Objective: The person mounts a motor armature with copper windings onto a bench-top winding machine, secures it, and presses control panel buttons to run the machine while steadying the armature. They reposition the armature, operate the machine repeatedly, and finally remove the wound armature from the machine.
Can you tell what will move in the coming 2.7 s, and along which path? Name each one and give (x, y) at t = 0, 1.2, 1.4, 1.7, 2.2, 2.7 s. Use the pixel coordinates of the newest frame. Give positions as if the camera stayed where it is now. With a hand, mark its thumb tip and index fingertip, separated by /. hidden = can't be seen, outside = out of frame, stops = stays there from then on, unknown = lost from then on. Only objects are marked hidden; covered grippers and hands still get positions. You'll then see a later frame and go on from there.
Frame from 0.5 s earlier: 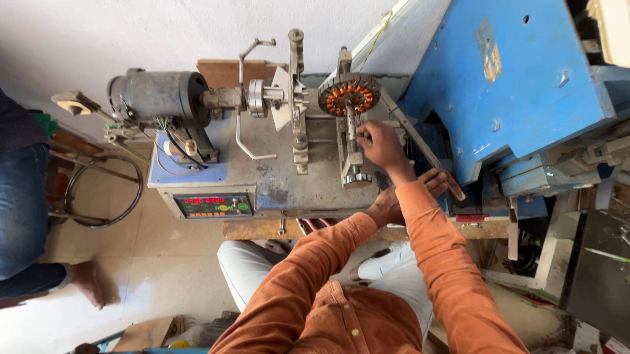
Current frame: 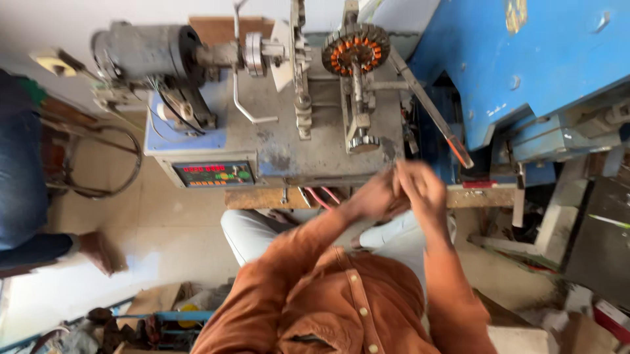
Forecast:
right hand: (400, 176)/(399, 166) (329, 235)/(331, 229) (327, 231)/(330, 224) (335, 236)/(339, 230) (332, 234)/(337, 227) (331, 233)/(334, 230)

